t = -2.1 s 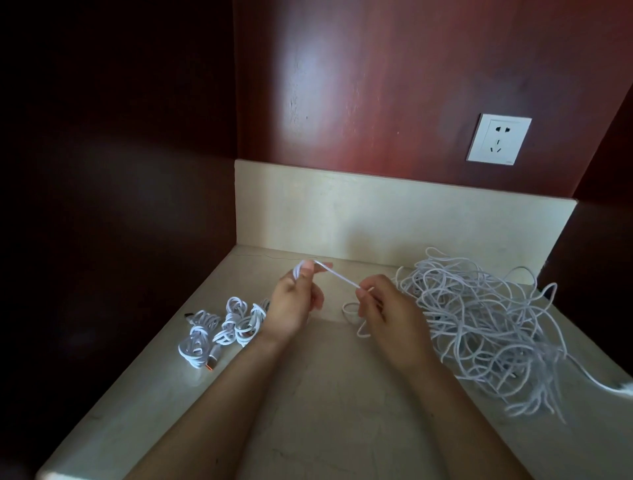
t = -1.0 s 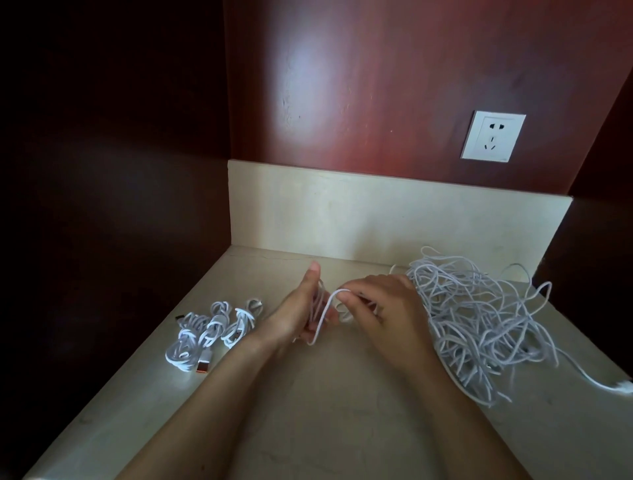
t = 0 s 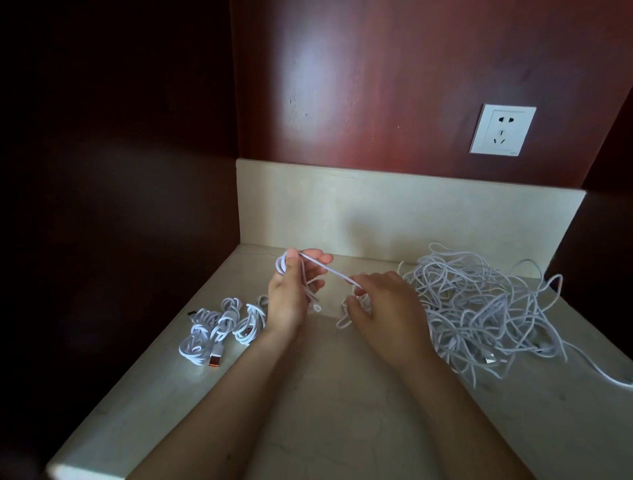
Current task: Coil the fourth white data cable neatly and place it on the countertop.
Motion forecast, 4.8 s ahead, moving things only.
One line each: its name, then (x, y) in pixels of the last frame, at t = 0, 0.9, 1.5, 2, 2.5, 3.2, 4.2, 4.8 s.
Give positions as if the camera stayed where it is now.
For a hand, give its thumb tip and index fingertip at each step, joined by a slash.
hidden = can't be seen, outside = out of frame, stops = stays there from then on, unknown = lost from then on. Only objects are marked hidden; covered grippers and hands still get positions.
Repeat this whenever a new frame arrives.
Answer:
white data cable with orange USB plug: (295, 269) (333, 309) (320, 273) (284, 279) (320, 283) (333, 230) (409, 220) (388, 228)
tangled pile of white cables: (475, 309) (475, 309) (475, 309) (475, 309) (475, 309) (468, 306) (486, 298) (453, 330)
left hand: (291, 250)/(321, 258) (338, 265)/(345, 322) (332, 259)/(350, 283) (263, 243)/(284, 261) (337, 280)/(320, 299) (365, 219)/(372, 221) (455, 229)/(453, 222) (430, 233)/(434, 241)
right hand: (352, 300)/(349, 291) (351, 287)/(355, 294) (370, 287)/(366, 285) (358, 298)/(355, 300) (355, 298)/(349, 290) (423, 265)/(421, 270) (461, 221)/(473, 256) (413, 242)/(451, 272)

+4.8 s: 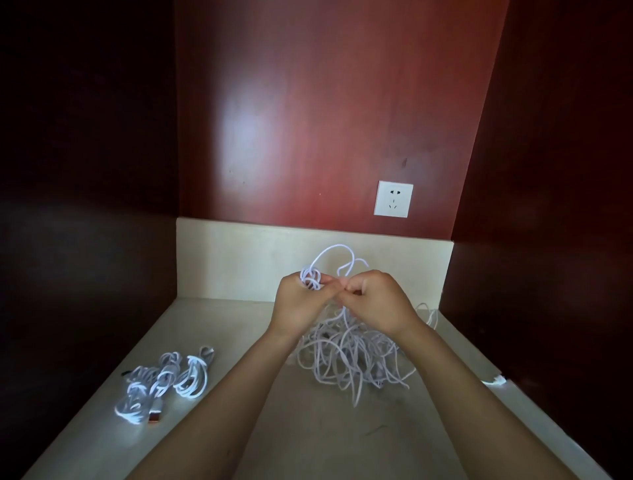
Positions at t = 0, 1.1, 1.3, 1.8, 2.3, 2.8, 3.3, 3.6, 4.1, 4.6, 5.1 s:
white data cable with orange USB plug: (312, 277) (260, 245) (267, 246) (247, 239) (278, 276) (311, 312) (252, 241) (264, 259) (274, 310) (321, 314) (280, 333)
tangled pile of white cables: (354, 348) (358, 346) (358, 346) (358, 346) (358, 346) (358, 346) (358, 346) (358, 346) (378, 342) (423, 332) (410, 334)
left hand: (342, 279)/(344, 285) (275, 237)/(273, 255) (285, 238)/(282, 254) (260, 227)/(276, 240) (292, 271)/(296, 274) (315, 318)/(310, 323) (269, 237)/(280, 237) (278, 256)/(291, 261) (291, 308)/(289, 321) (336, 313)/(336, 325) (300, 325)/(295, 345)
right hand: (331, 287)/(360, 308) (344, 302)/(341, 283) (300, 300)/(293, 293) (351, 304)/(344, 310) (324, 334)/(324, 330) (328, 328)/(321, 323) (344, 337)/(351, 354) (342, 298)/(331, 298) (321, 358)/(322, 330) (387, 338)/(385, 327) (302, 320)/(298, 326)

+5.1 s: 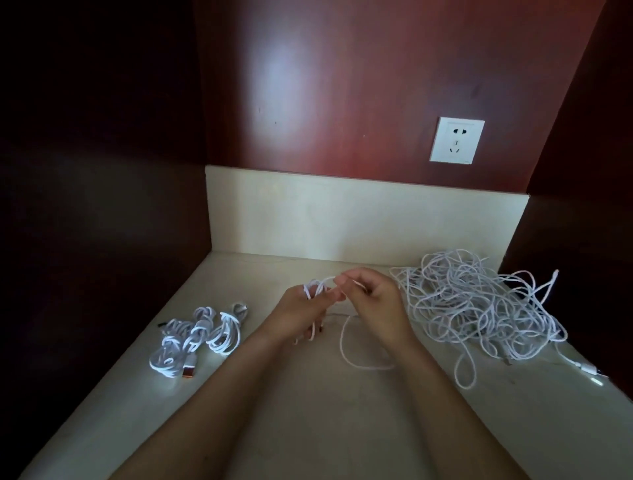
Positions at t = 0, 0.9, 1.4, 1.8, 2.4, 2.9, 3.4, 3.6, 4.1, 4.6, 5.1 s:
white data cable with orange USB plug: (315, 294) (303, 323) (311, 323) (285, 279) (252, 272) (314, 324) (284, 284) (268, 287) (312, 317) (327, 315) (338, 312)
left hand: (338, 287)/(332, 309) (324, 286)/(326, 310) (329, 276)/(322, 316) (294, 261)/(319, 274) (269, 255)/(268, 288) (342, 285)/(324, 325) (279, 256)/(304, 275) (249, 254)/(275, 265) (330, 275)/(317, 318) (338, 334)/(339, 328) (352, 324)/(366, 313)
right hand: (340, 281)/(336, 287) (335, 284)/(337, 294) (335, 287)/(340, 297) (338, 288)/(332, 288) (317, 305)/(310, 320) (330, 290)/(348, 299) (322, 298)/(323, 308) (304, 322)/(298, 326) (340, 281)/(342, 300) (334, 287)/(338, 304) (329, 293)/(341, 294)

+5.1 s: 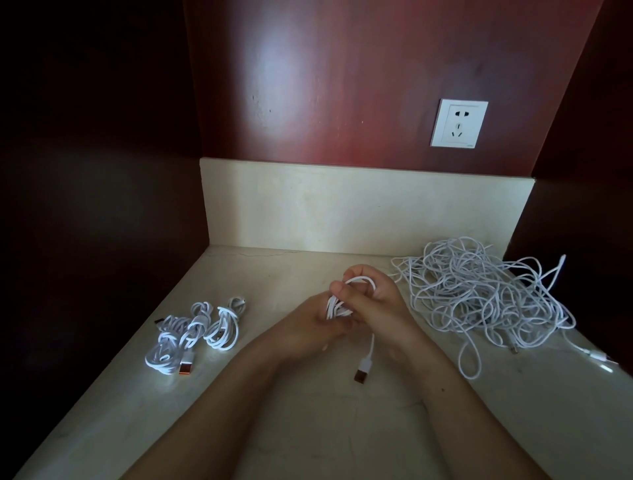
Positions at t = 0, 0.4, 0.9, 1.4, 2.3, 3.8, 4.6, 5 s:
white data cable with orange USB plug: (339, 304) (341, 294) (332, 294) (327, 284) (327, 290) (330, 275) (318, 279) (325, 278)
left hand: (355, 317)/(369, 305) (350, 300)/(347, 288) (322, 266)/(310, 294) (309, 256)/(300, 280) (308, 252)/(311, 282) (342, 271)/(343, 269) (324, 267)/(330, 275) (324, 274)/(335, 268)
right hand: (330, 284)/(343, 285) (344, 269)/(355, 270) (340, 271)/(342, 278) (332, 291)/(326, 303) (324, 295)/(312, 306) (341, 272)/(335, 296) (323, 290)/(323, 282) (333, 280)/(329, 281)

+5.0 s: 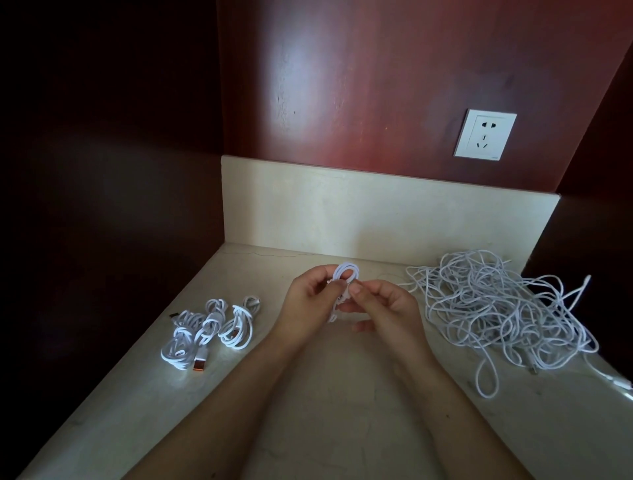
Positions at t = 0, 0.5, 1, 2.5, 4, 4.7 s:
white data cable with orange USB plug: (343, 283) (346, 282) (348, 291) (352, 289) (349, 293) (280, 326)
left hand: (342, 279)/(354, 274) (343, 271)/(359, 275) (348, 279)/(363, 278) (345, 285)/(352, 279) (352, 294)/(352, 282) (275, 314)/(260, 288)
right hand: (351, 286)/(346, 287) (361, 280)/(355, 280) (362, 283)/(358, 279) (362, 283)/(363, 275) (367, 285)/(372, 284) (288, 301)/(275, 294)

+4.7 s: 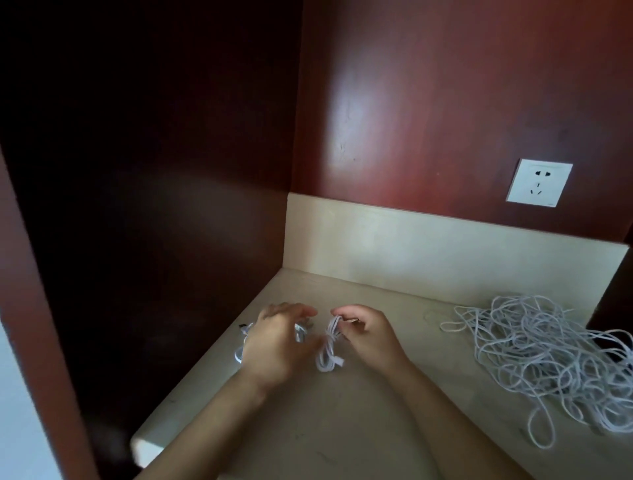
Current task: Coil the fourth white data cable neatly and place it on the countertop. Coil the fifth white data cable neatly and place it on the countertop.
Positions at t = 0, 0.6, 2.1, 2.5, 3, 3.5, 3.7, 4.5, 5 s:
tangled pile of white cables: (549, 358) (549, 358) (549, 358) (549, 358) (564, 343) (587, 350) (589, 347) (583, 354) (572, 350)
loose white data cable: hidden hidden hidden hidden (587, 404) (604, 339) (610, 292) (457, 306) (409, 294)
small coiled white cable: (301, 330) (318, 341) hidden hidden hidden hidden hidden hidden hidden
left hand: (330, 331)/(317, 308) (327, 359)/(334, 331) (537, 393)/(565, 382) (560, 397)/(576, 375) (562, 389)/(554, 376) (550, 351)/(553, 332) (548, 283)/(566, 288) (445, 303)/(444, 310) (375, 295)/(379, 296)
right hand: (339, 323)/(328, 315) (337, 333)/(338, 333) (591, 425)/(557, 404) (596, 424)/(568, 408) (601, 418)/(603, 418) outside outside (457, 319)/(454, 329) (475, 328)/(472, 313)

